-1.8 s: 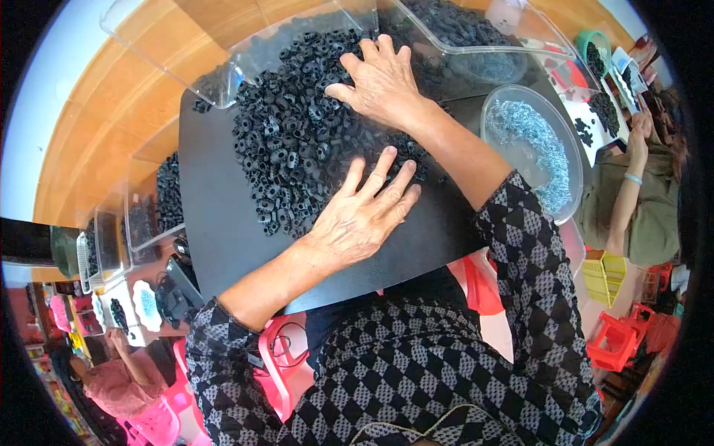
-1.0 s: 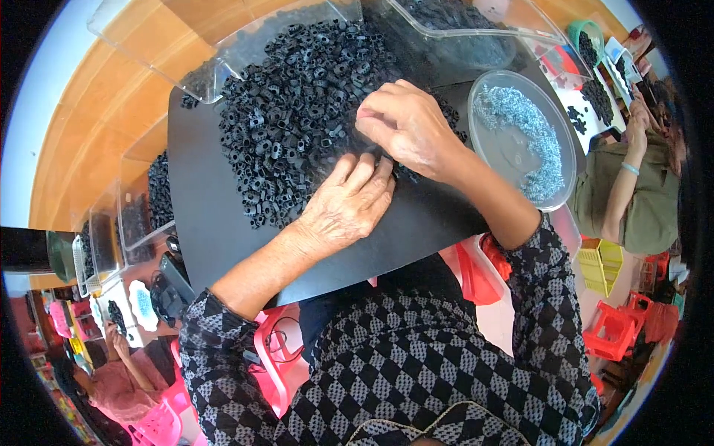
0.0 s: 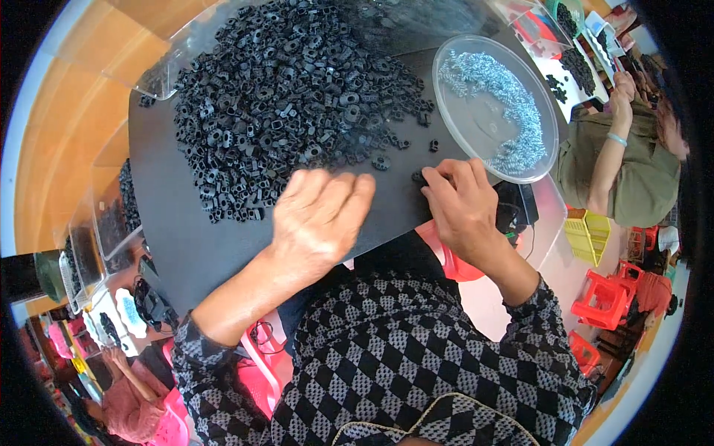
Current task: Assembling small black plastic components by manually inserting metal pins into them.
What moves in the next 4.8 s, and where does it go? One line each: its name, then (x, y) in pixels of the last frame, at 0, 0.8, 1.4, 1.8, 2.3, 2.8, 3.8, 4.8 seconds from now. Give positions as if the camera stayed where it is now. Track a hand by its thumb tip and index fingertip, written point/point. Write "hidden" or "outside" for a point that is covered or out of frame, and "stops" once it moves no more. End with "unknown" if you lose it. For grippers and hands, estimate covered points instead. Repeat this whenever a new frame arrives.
black oval plastic housing: (382, 163) (355, 192) (342, 199) (349, 205) (344, 215) (343, 219) (344, 207) (344, 216)
small coiled metal pin: hidden hidden hidden hidden hidden hidden (351, 199) (346, 213)
left hand: (352, 204)/(367, 177) (356, 198)/(358, 190) (336, 200)/(341, 182) (346, 210)/(345, 195) (340, 220)/(339, 209) (342, 226)/(340, 214) (347, 212)/(346, 196) (347, 222)/(344, 204)
right hand: (435, 191)/(432, 175) (391, 185)/(392, 169) (361, 214)/(358, 190) (365, 208)/(363, 189) (463, 110)/(464, 106) (464, 101)/(463, 95) (363, 193)/(361, 184) (369, 212)/(355, 196)

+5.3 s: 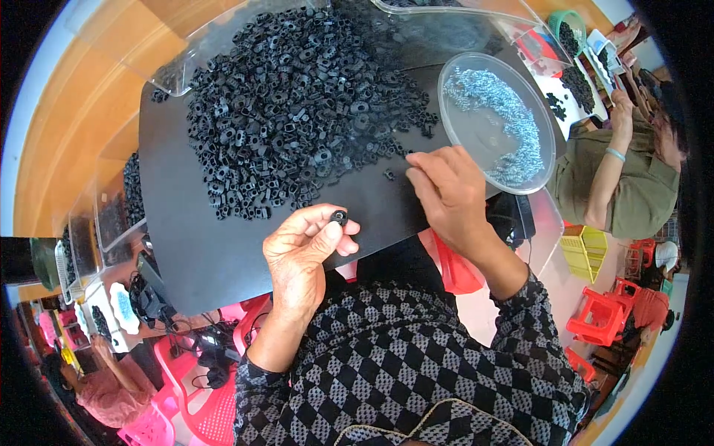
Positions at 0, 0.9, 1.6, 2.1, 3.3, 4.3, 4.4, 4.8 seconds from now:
black oval plastic housing: (339, 217) (323, 208) (332, 225) (337, 227) (339, 243) (333, 240) stops
small coiled metal pin: (339, 216) (324, 205) (334, 223) hidden hidden hidden hidden hidden
small black plastic insert: (408, 155) (335, 219) (353, 218) (347, 220) (349, 236) (343, 233) stops
left hand: (338, 223)/(340, 209) (327, 216)/(321, 198) (328, 232)/(328, 211) (338, 233)/(338, 217) (343, 244)/(339, 234) (335, 246)/(333, 234) stops
right hand: (415, 172)/(415, 161) (347, 227)/(338, 206) (363, 221)/(369, 215) (356, 221)/(357, 214) (359, 251)/(368, 243) (354, 250)/(364, 241) stops

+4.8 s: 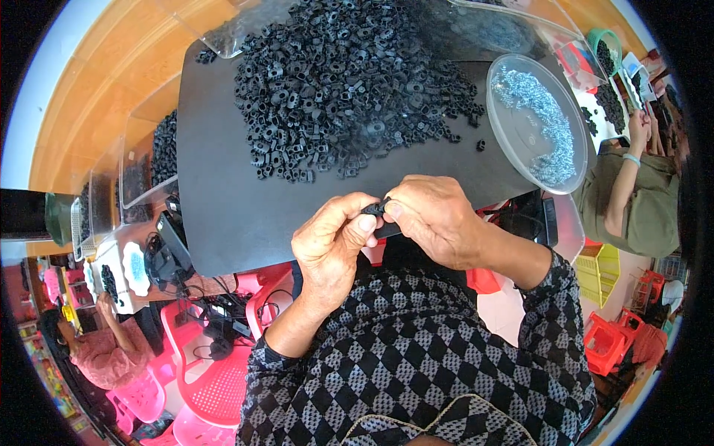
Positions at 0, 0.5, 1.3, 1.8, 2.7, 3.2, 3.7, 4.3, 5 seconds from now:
small black plastic insert: (384, 203) (385, 202) (386, 206) (386, 216) (383, 211) (380, 213) (383, 212) (381, 212) (382, 220)
right hand: (392, 222)/(403, 217) (392, 217)/(401, 219) (391, 222)/(399, 218) (391, 232)/(407, 232) (390, 230)/(400, 225) (388, 227)/(400, 225) (386, 229)/(394, 224) (384, 228)/(399, 225) (388, 234)/(396, 229)

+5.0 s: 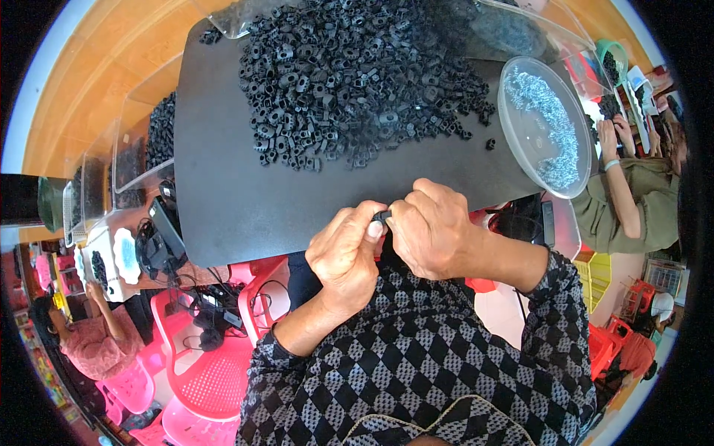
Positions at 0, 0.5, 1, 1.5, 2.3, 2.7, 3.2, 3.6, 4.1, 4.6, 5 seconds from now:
black oval plastic housing: (380, 216) (375, 200) (393, 194) (398, 201) (396, 210) (426, 195) (552, 3) hidden hidden hidden hidden
small black plastic insert: (388, 214) (383, 198) (395, 190) (399, 198) (398, 208) (427, 193) (552, 2) hidden hidden hidden hidden
left hand: (380, 217)/(379, 205) (373, 204)/(374, 192) (385, 196)/(389, 183) (390, 201)/(394, 191) (388, 201)/(394, 199) (403, 201)/(408, 198) (417, 188)/(418, 172) (472, 176)/(485, 150) (423, 176)/(437, 143) (407, 169)/(417, 146) (416, 174)/(414, 151)
right hand: (393, 229)/(404, 225) (390, 216)/(403, 195) (395, 210)/(412, 189) (403, 208)/(424, 199) (392, 218)/(416, 207) (422, 197)/(445, 188) (549, 3)/outside (539, 8)/(545, 4) (468, 116)/(470, 96) (445, 132)/(451, 120) (433, 165)/(440, 162)

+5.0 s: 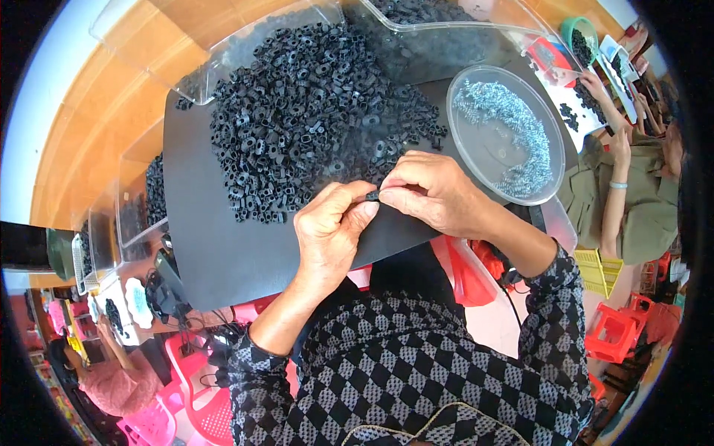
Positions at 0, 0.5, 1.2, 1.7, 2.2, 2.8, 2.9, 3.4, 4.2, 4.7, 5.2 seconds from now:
black oval plastic housing: (371, 196) (363, 219) (366, 230) (367, 225) (368, 222) (367, 229) (367, 231) (362, 233) (342, 216) (337, 224) (352, 227)
small coiled metal pin: hidden hidden hidden hidden (425, 185) (394, 209) (390, 213) (366, 231) (342, 214) (339, 221) (353, 225)
small black plastic insert: hidden hidden hidden hidden hidden (398, 181) (398, 181) (396, 184) (354, 222) (349, 232) (361, 222)
left hand: (375, 209)/(370, 188) (365, 221)/(361, 205) (366, 232)/(361, 223) (365, 231)/(364, 217) (370, 227)/(372, 214) (369, 233)/(371, 221) (367, 236)/(368, 225) (363, 238)/(362, 228) (343, 225)/(338, 209) (338, 230)/(336, 214) (350, 234)/(353, 218)
right hand: (387, 199)/(396, 194) (396, 197)/(402, 190) (468, 133)/(462, 124) (475, 135)/(469, 129) (435, 176)/(433, 171) (384, 242)/(378, 224) (391, 246)/(381, 222) (404, 194)/(406, 182) (358, 228)/(362, 215) (355, 236)/(361, 227) (372, 225)/(365, 215)

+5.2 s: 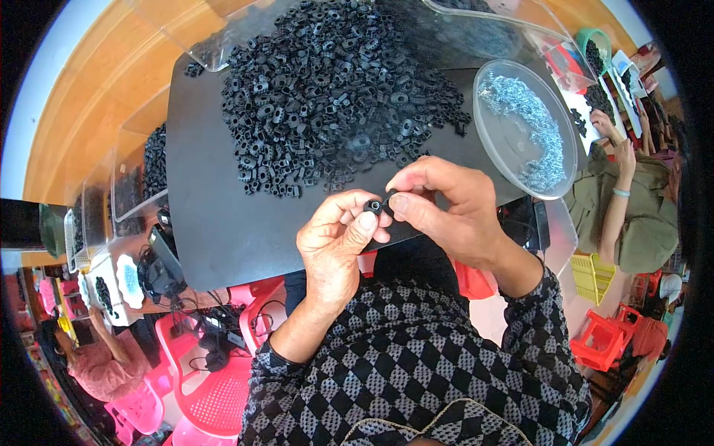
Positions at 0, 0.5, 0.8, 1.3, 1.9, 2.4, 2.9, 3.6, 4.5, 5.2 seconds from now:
black oval plastic housing: (373, 207) (371, 211) (371, 215) (375, 220) (377, 224) (379, 227) (371, 229) (373, 227) (372, 224) (377, 211)
small black plastic insert: (389, 201) (384, 204) (382, 208) (387, 210) (388, 215) (388, 222) (380, 224) (381, 223) (380, 218) (383, 208)
left hand: (371, 214)/(374, 198) (374, 218)/(373, 204) (375, 219)/(374, 209) (379, 225)/(376, 215) (384, 228)/(375, 216) (386, 231)/(379, 221) (377, 228)/(371, 220) (376, 230)/(371, 222) (375, 224)/(371, 219) (376, 216)/(374, 209)
right hand: (397, 206)/(391, 195) (392, 209)/(388, 200) (391, 212)/(390, 202) (395, 215)/(391, 204) (396, 220)/(403, 214) (400, 240)/(411, 228) (392, 241)/(399, 230) (391, 243)/(398, 231) (388, 239)/(397, 228) (385, 227)/(396, 212)

